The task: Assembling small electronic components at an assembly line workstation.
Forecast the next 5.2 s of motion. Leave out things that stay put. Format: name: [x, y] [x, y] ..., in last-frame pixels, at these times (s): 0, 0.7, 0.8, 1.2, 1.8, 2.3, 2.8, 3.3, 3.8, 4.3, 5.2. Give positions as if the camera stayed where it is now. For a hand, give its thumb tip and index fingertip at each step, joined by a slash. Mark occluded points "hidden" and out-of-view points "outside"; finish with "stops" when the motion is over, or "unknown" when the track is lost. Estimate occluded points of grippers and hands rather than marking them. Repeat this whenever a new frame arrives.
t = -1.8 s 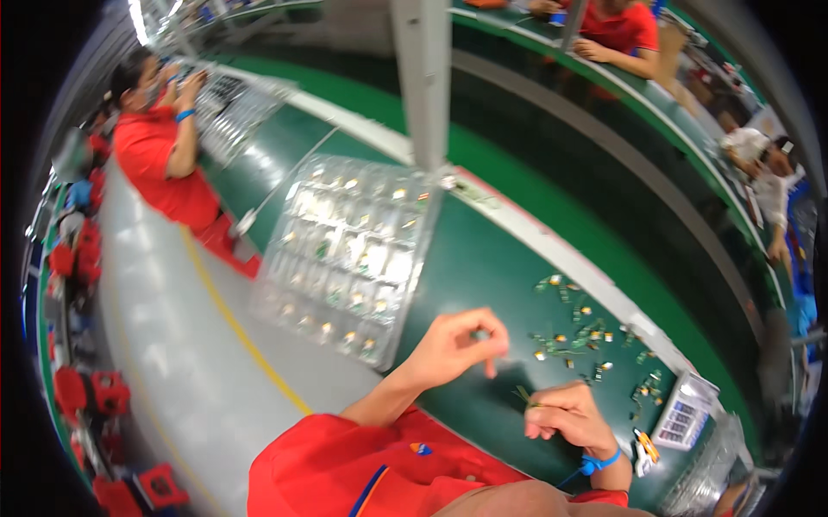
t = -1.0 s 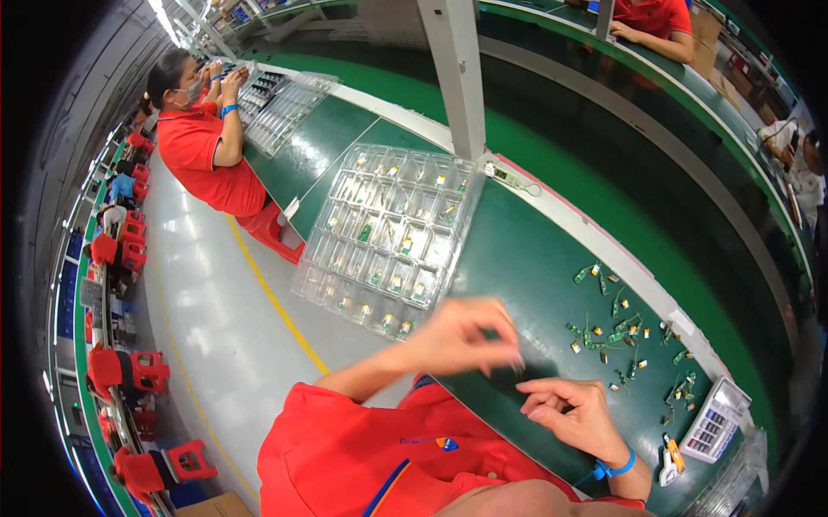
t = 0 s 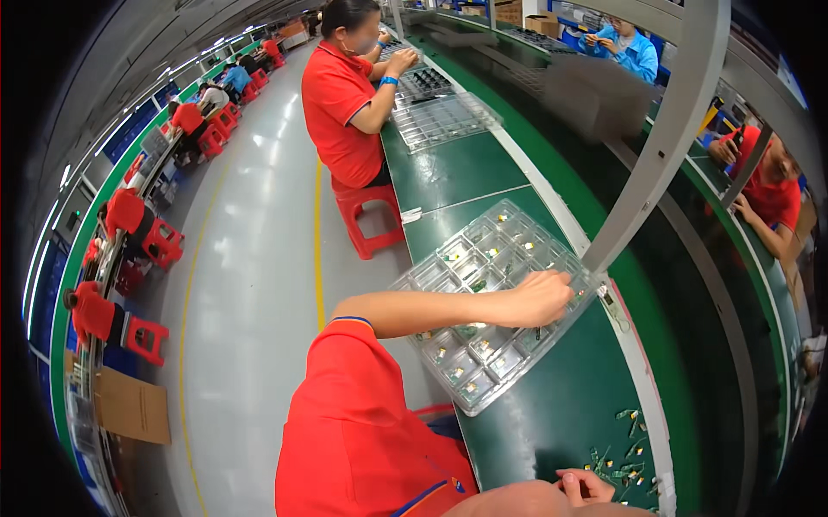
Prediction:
small green circuit board with battery: hidden hidden hidden hidden [630, 467] [620, 424] [626, 435] [635, 453] [635, 469] [634, 483] [628, 448]
left hand: [558, 308]/[555, 302] [554, 320]/[549, 311] [553, 321]/[549, 312] [555, 319]/[552, 309] [619, 463]/[634, 445] [619, 415]/[628, 411] [629, 427]/[634, 424] [632, 445]/[640, 438] [620, 461]/[635, 461] [624, 478]/[628, 478] [621, 445]/[629, 443]
right hand: [566, 477]/[562, 473] [634, 464]/[644, 446] [636, 467]/[647, 449] [657, 452]/[664, 436] [629, 477]/[646, 460] [654, 454]/[670, 441] [654, 507]/[677, 494] [626, 470]/[650, 460] [620, 471]/[643, 454] [644, 479]/[650, 472] [628, 467]/[642, 457]

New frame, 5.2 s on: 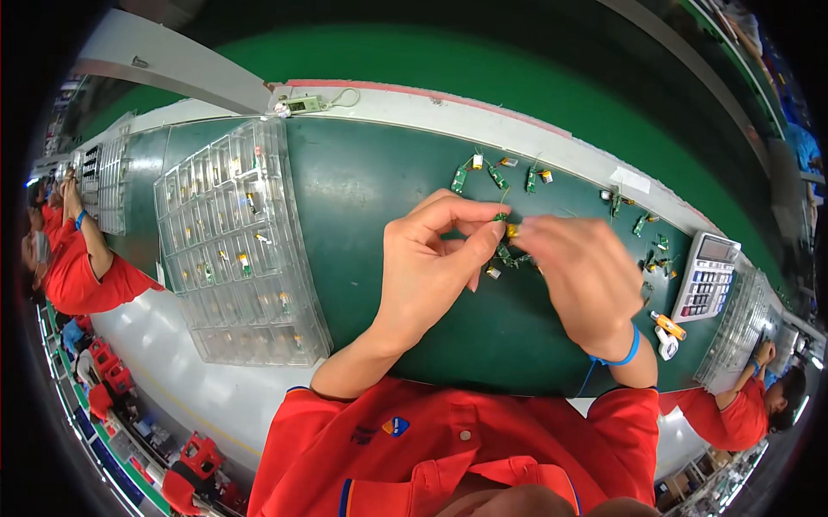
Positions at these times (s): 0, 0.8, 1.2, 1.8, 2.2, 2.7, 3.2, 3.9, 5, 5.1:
small green circuit board with battery: [506, 226] [511, 241] [511, 237] [513, 248] [513, 248] [521, 228] [522, 234] [514, 241] [525, 243] [507, 249]
left hand: [493, 229]/[502, 215] [496, 232]/[503, 220] [494, 233]/[500, 219] [495, 242]/[506, 230] [495, 241]/[506, 234] [489, 235]/[502, 214] [498, 238]/[506, 214] [497, 233]/[506, 218] [501, 248]/[506, 225] [495, 247]/[501, 225]
right hand: [536, 246]/[537, 230] [541, 261]/[539, 240] [542, 261]/[542, 244] [542, 272]/[541, 268] [540, 276]/[537, 265] [558, 224]/[512, 268] [543, 256]/[553, 234] [540, 255]/[543, 240] [527, 246]/[546, 245] [514, 265]/[536, 251]

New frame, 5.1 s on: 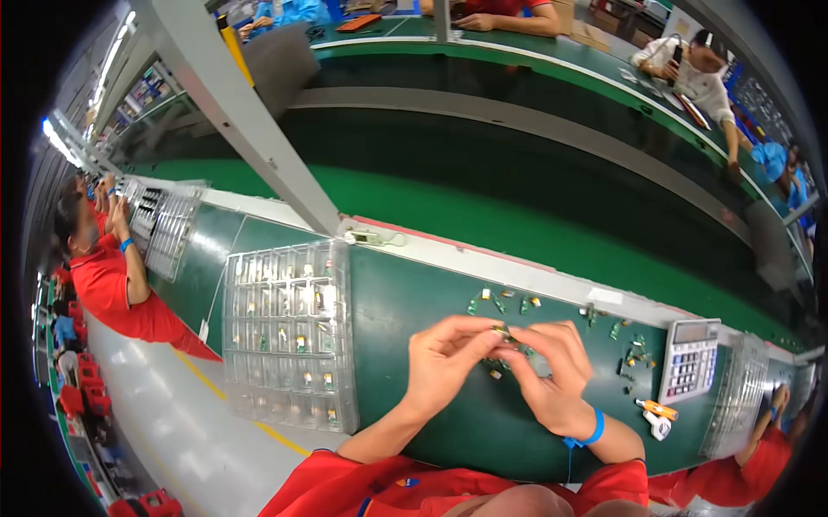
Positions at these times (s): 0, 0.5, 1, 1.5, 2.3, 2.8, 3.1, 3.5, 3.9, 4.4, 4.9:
small green circuit board with battery: [505, 335] [513, 334] [514, 342] [513, 354] [518, 356] [515, 356] [515, 362] [513, 357] [516, 349] [511, 358] [480, 386]
left hand: [496, 334]/[501, 319] [493, 332]/[493, 315] [493, 346]/[491, 337] [492, 357]/[490, 346] [505, 357]/[503, 358] [509, 363]/[515, 360] [510, 367]/[518, 360] [508, 367]/[513, 353] [493, 354]/[497, 345] [494, 357]/[492, 352] [440, 391]/[443, 373]
right hand: [510, 347]/[523, 332] [511, 343]/[528, 322] [516, 351]/[528, 331] [513, 361]/[522, 341] [519, 368]/[518, 346] [519, 368]/[521, 346] [520, 373]/[524, 352] [521, 366]/[525, 344] [513, 371]/[518, 329] [507, 368]/[512, 360] [475, 396]/[476, 387]

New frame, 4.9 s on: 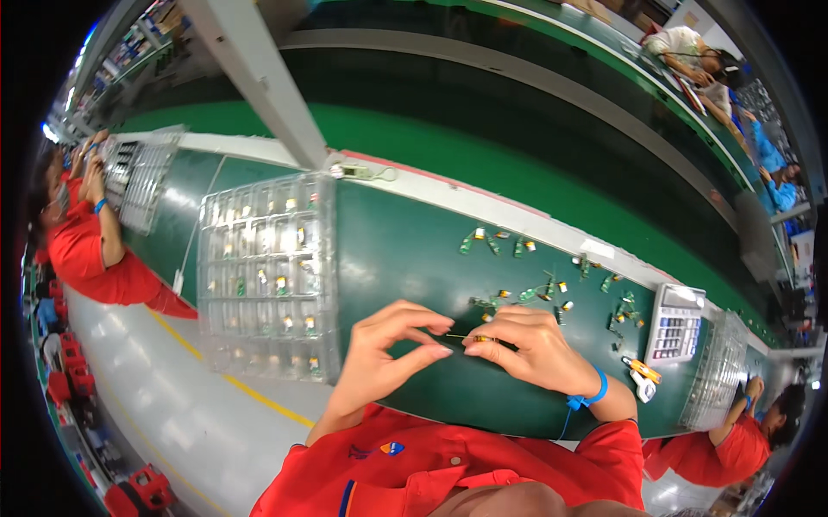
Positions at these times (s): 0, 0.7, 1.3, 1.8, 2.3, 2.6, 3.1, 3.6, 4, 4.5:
small green circuit board with battery: [480, 339] [306, 314] [322, 289] [318, 285] stops
small green circuit board with battery: [470, 242] [470, 242] [470, 242] [470, 242] [475, 254] [488, 245] [515, 259] [529, 255] [515, 251] [507, 262]
left hand: [437, 344]/[442, 324] [299, 312]/[296, 307] [324, 295]/[314, 272] [332, 278]/[319, 240] [294, 313]/[287, 291] [454, 311]/[450, 278] [508, 277]/[511, 261] [506, 273]/[525, 255] [497, 264]/[500, 247] [495, 274]/[503, 257]
right hand: [474, 350]/[475, 341] [451, 281]/[447, 257] [529, 262]/[527, 250] [486, 263]/[477, 244] [492, 258]/[484, 245] [495, 257]/[494, 231] [530, 268]/[522, 245] [537, 273]/[542, 225] [540, 273]/[549, 231] [527, 286]/[529, 265]

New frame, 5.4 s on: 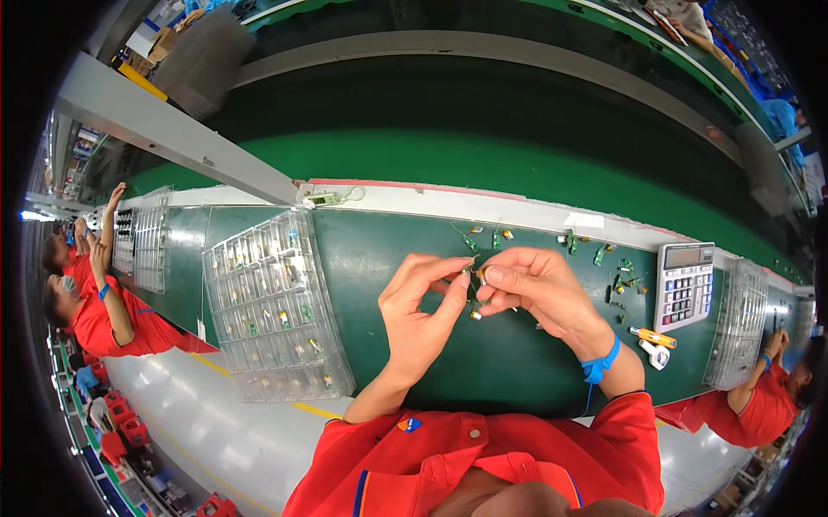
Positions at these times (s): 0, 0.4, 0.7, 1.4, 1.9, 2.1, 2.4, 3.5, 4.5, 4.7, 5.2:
small green circuit board with battery: [476, 273] [470, 275] [474, 277] [473, 286] [468, 277] [459, 282] [464, 282] [466, 286] [466, 299] [467, 304] [467, 310]
left hand: [463, 278]/[464, 260] [465, 284]/[465, 267] [467, 285]/[468, 266] [460, 279]/[463, 269] [452, 274]/[453, 263] [448, 277]/[448, 262] [448, 278]/[450, 264] [459, 292]/[459, 278] [453, 307]/[448, 294] [455, 311]/[447, 294] [455, 318]/[440, 298]
right hand: [495, 265]/[479, 278] [497, 291]/[492, 275] [505, 298]/[494, 277] [495, 301]/[487, 286] [493, 295]/[484, 281] [479, 295]/[477, 284] [482, 286]/[487, 277] [475, 293]/[487, 280] [476, 302]/[478, 281] [478, 308]/[478, 288] [475, 320]/[475, 299]

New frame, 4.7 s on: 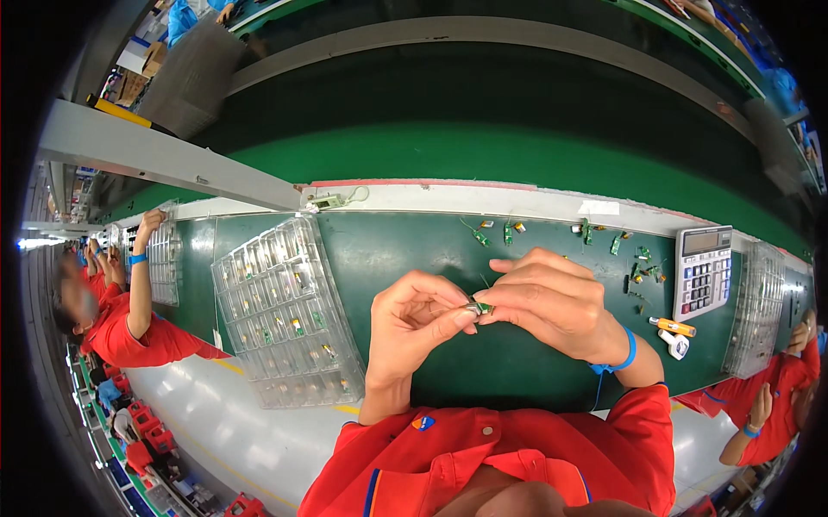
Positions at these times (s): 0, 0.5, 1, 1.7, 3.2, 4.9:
small green circuit board with battery: [477, 309] [478, 315] [489, 310] [488, 310] [496, 316] [475, 323]
left hand: [466, 316]/[456, 299] [466, 324]/[449, 304] [476, 312]/[487, 317] [477, 312]/[488, 321] [488, 332]/[478, 311] [477, 334]/[472, 307]
right hand: [489, 313]/[488, 293] [487, 325]/[485, 304] [501, 317]/[495, 293] [501, 321]/[495, 297] [492, 327]/[494, 300] [493, 333]/[481, 320]

